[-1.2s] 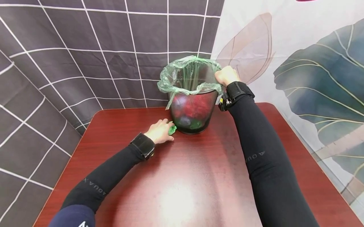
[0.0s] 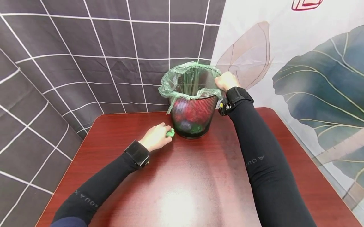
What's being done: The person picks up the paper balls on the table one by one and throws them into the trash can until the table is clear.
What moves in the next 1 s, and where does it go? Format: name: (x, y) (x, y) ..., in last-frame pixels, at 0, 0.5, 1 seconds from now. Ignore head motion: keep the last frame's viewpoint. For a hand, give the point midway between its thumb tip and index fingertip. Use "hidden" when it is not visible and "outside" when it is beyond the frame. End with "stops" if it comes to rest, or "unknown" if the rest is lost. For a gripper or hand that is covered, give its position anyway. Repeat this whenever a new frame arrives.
green paper ball: (171, 133) (176, 124) (182, 103)
left hand: (171, 136) (178, 127) (184, 105)

